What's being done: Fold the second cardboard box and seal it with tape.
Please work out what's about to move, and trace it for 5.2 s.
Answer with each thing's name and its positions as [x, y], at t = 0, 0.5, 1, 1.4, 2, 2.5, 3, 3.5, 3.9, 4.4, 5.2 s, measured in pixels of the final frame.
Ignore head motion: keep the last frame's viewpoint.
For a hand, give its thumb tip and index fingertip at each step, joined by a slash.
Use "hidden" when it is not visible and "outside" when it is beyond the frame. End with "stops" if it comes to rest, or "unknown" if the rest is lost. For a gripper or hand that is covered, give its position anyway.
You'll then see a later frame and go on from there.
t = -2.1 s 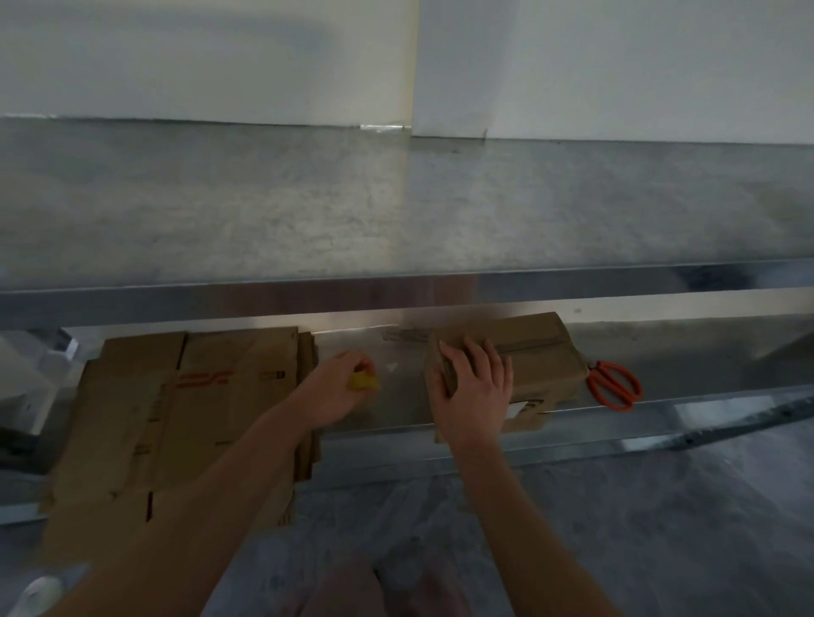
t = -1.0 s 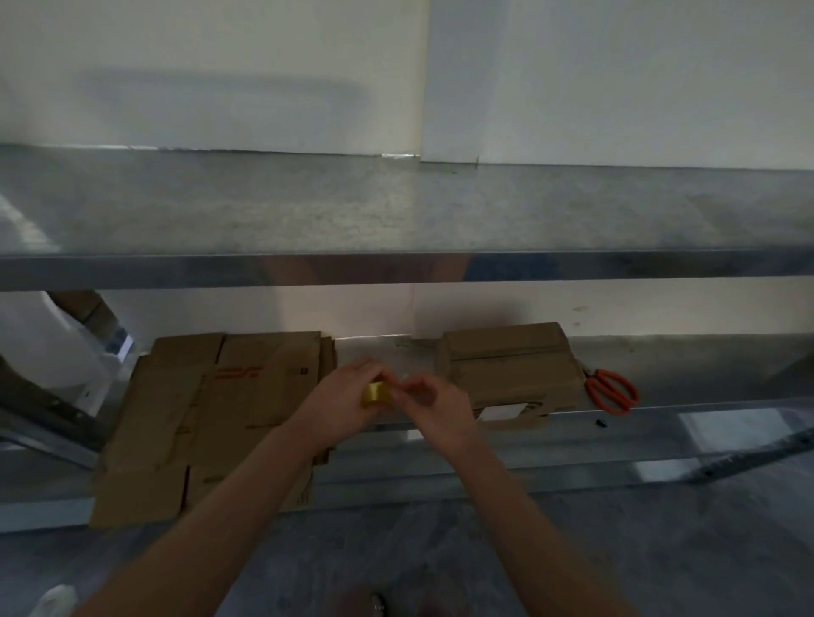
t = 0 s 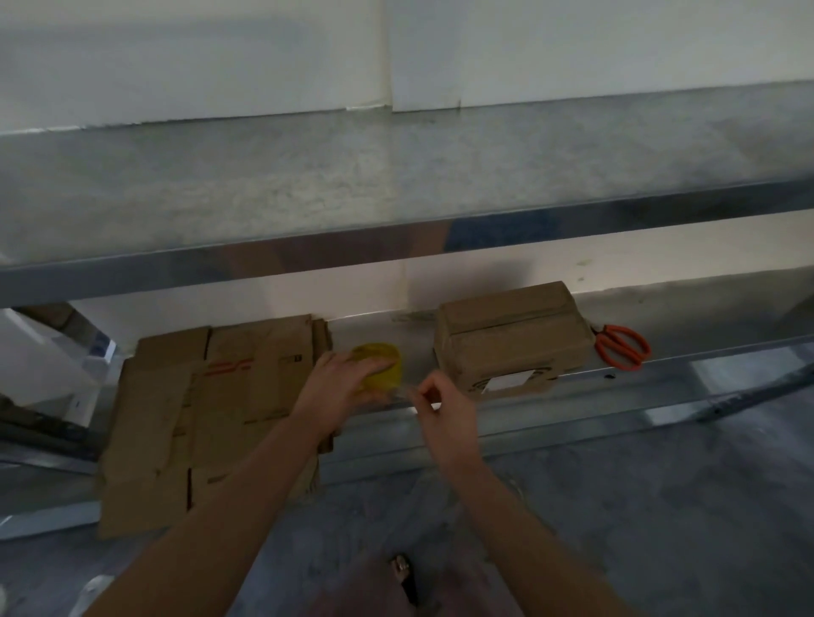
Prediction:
small brown cardboard box: [514, 338] [514, 338] [514, 338] [514, 338] [512, 338] [507, 336] [522, 350] [514, 355] [509, 351] [498, 341] [503, 356]
yellow roll of clear tape: [374, 368] [368, 362] [362, 365] stops
left hand: [389, 393]/[392, 358] [382, 383]/[389, 352] [371, 394]/[382, 360] [408, 378]/[398, 336] [488, 349]/[446, 318] [496, 361]/[442, 308] [527, 393]/[464, 322] [532, 424]/[483, 369] [541, 412]/[486, 355] [523, 392]/[480, 335] [534, 423]/[486, 354]
right hand: [411, 393]/[421, 400] [414, 399]/[417, 408] [406, 396]/[422, 413] [445, 396]/[450, 367] [564, 334]/[567, 298] [559, 339]/[566, 293] [547, 373]/[574, 325] [551, 396]/[553, 332] [547, 414]/[541, 321] [531, 393]/[526, 317] [535, 429]/[530, 331]

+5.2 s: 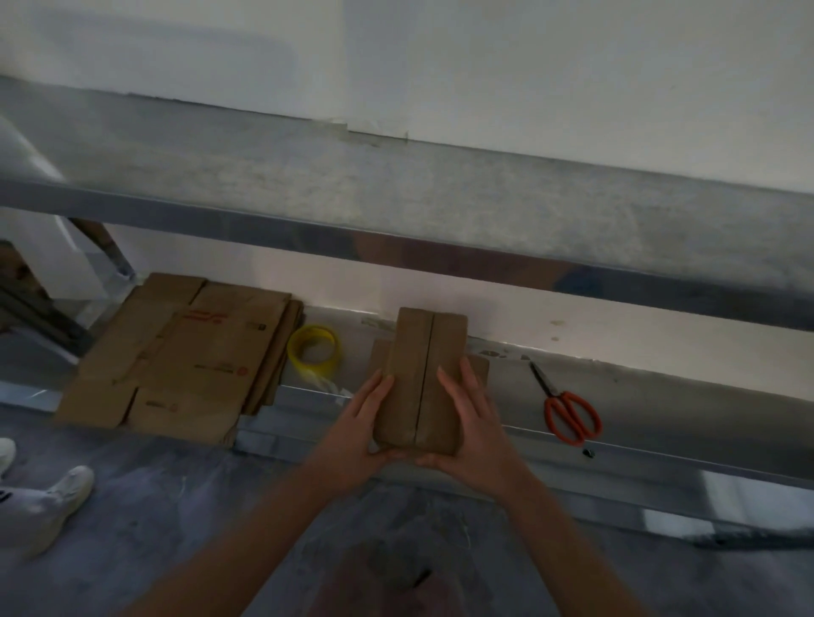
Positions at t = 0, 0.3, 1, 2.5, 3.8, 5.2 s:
yellow roll of clear tape: [314, 351] [314, 351] [318, 353] [324, 487] [334, 395] [358, 410]
left hand: [413, 451]/[393, 371] [369, 453]/[362, 367] [298, 377]/[316, 356] [343, 506]/[349, 473] [364, 394]/[364, 369] [382, 443]/[376, 370]
right hand: [409, 456]/[444, 364] [396, 434]/[422, 373] [325, 416]/[339, 398] [447, 491]/[449, 498] [438, 389]/[437, 395] [437, 434]/[434, 436]

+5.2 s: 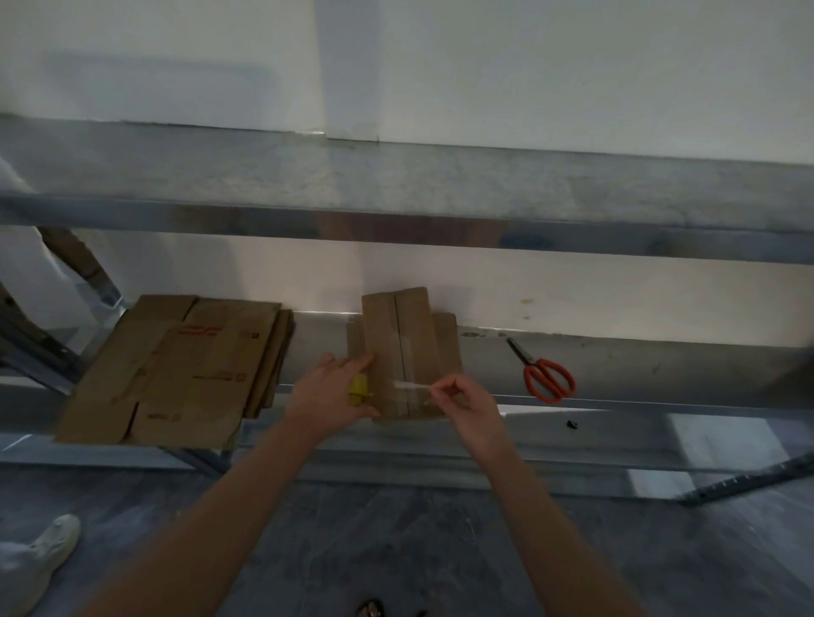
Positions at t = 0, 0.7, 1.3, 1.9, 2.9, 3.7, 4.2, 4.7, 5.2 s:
small brown cardboard box: [403, 352] [403, 352] [403, 352] [403, 352] [430, 327] [416, 320] [405, 322] stops
yellow roll of clear tape: [357, 388] [343, 415] [362, 398] [365, 394] [370, 399] [353, 385] [352, 377] [341, 384] [327, 393]
left hand: [384, 410]/[370, 348] [368, 431]/[350, 400] [386, 407]/[375, 372] [386, 399]/[377, 360] [392, 389]/[380, 353] [385, 376]/[382, 337] [370, 385]/[373, 361] [361, 386]/[363, 366] [346, 390]/[351, 366]
right hand: [432, 392]/[429, 393] [428, 406]/[426, 408] [446, 391]/[442, 389] [445, 391]/[444, 384] [453, 383]/[455, 375] [432, 377]/[438, 338] [430, 386]/[428, 349] [439, 380]/[437, 344] [432, 380]/[430, 342]

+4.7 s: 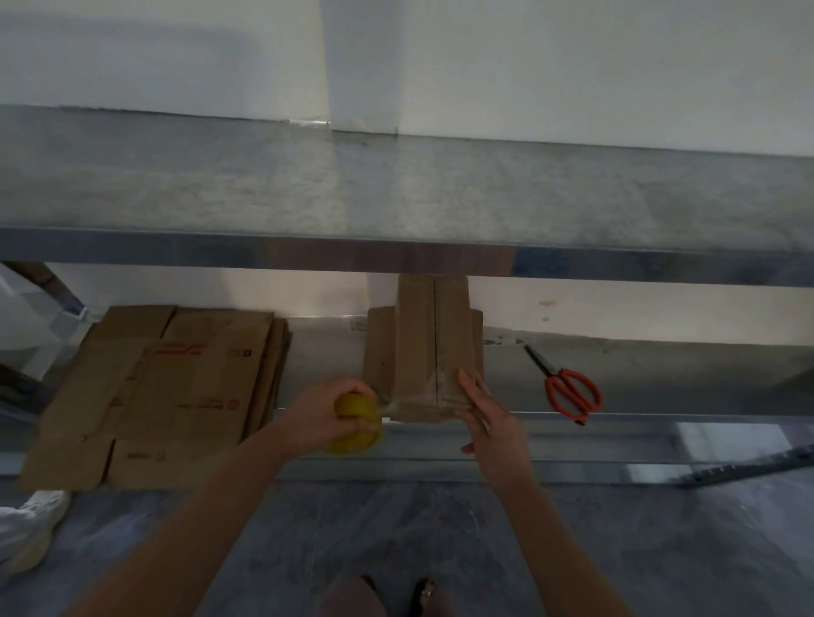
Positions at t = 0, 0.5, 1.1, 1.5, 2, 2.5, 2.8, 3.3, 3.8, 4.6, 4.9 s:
yellow roll of clear tape: [354, 422] [336, 432] [336, 428] [326, 419] [335, 427] [339, 436] [352, 439] [345, 438] [334, 431] stops
red-handled scissors: [562, 384] [562, 384] [562, 384] [562, 384] [562, 384] [555, 380] [551, 382] [563, 403] [420, 528] [381, 479] [381, 480]
left hand: [377, 424]/[377, 400] [358, 426]/[362, 398] [356, 429]/[360, 400] [348, 424]/[350, 397] [357, 430]/[357, 407] [359, 435]/[359, 408] [373, 435]/[371, 409] [371, 434]/[368, 412] [363, 433]/[361, 409] stops
right hand: [462, 410]/[461, 370] [455, 410]/[454, 371] [469, 420]/[475, 373] [459, 415]/[459, 372] [450, 426]/[461, 381] [567, 399]/[569, 375] [565, 396]/[573, 379] [573, 413]/[584, 415] [400, 544]/[417, 540] [369, 482]/[368, 494] [369, 488]/[367, 494]

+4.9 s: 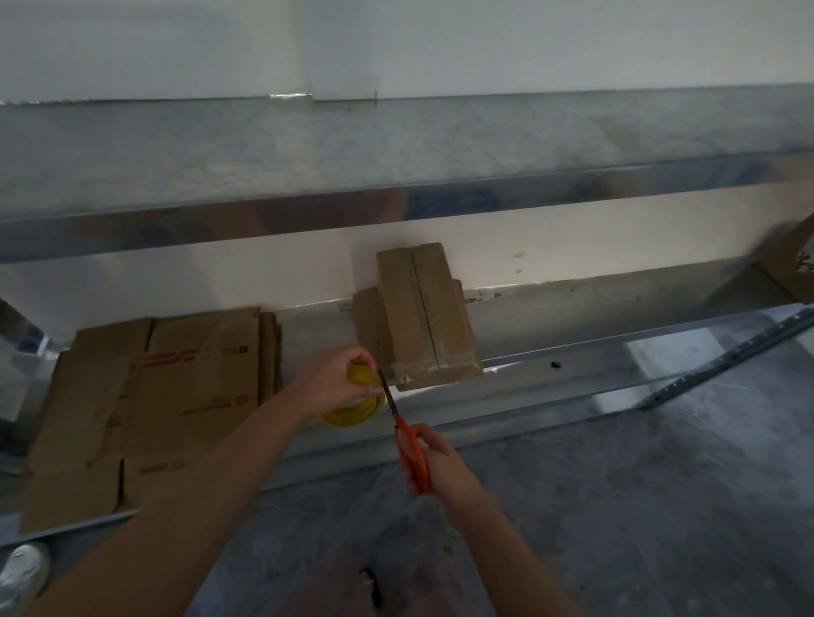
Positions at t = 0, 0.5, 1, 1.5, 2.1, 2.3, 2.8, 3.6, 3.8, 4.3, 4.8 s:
yellow roll of clear tape: [352, 394] [355, 395] [350, 389] [337, 390] [334, 395] [328, 394] [336, 385] [358, 381] [361, 388] [356, 376] [310, 384]
red-handled scissors: [404, 435] [406, 433] [400, 422] [406, 435] [418, 401] [425, 396] [447, 399] [529, 334] [524, 324] stops
left hand: [382, 389]/[375, 369] [382, 393]/[377, 370] [373, 389]/[366, 369] [360, 379]/[353, 362] [358, 390]/[352, 372] [350, 387]/[344, 369] [358, 378]/[352, 362] [370, 363]/[356, 350] [372, 370]/[358, 354] [373, 374]/[363, 355] [332, 398]/[325, 375]
right hand: [397, 441]/[398, 446] [399, 437]/[404, 444] [396, 418]/[400, 433] [393, 425]/[398, 435] [412, 408]/[428, 388] [419, 403]/[433, 382] [445, 403]/[452, 382] [532, 344]/[553, 329] [532, 333]/[540, 319] [498, 360]/[494, 326] [326, 387]/[332, 372]

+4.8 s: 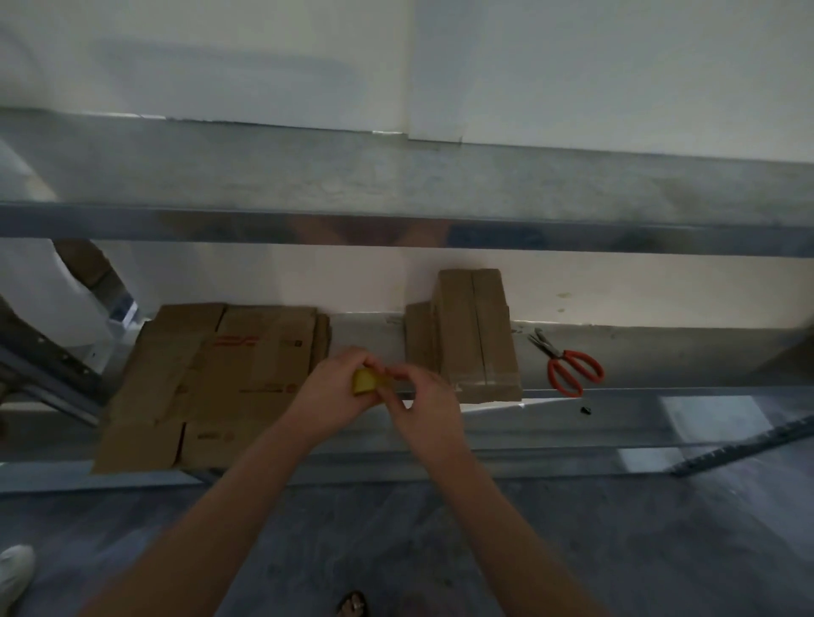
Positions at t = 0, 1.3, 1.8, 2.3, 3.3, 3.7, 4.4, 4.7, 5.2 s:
small brown cardboard box: [469, 336] [469, 336] [469, 336] [469, 336] [469, 336] [469, 336] [479, 337] [481, 355] [481, 355]
yellow roll of clear tape: [365, 380] [358, 391] [339, 363] [358, 345] [373, 349] stops
left hand: [382, 397]/[378, 375] [371, 391]/[372, 368] [354, 385]/[363, 364] [356, 371]/[374, 353] [457, 406]/[445, 370] [474, 401]/[440, 363] [487, 380]/[479, 346] [466, 391]/[472, 341] [457, 372]/[467, 342]
right hand: [379, 386]/[385, 374] [397, 367]/[395, 371] [398, 419]/[395, 417] [397, 398]/[394, 402] [496, 395]/[499, 358] [500, 408]/[508, 361] [504, 379]/[515, 341] [536, 384]/[527, 342] [531, 379]/[522, 343]

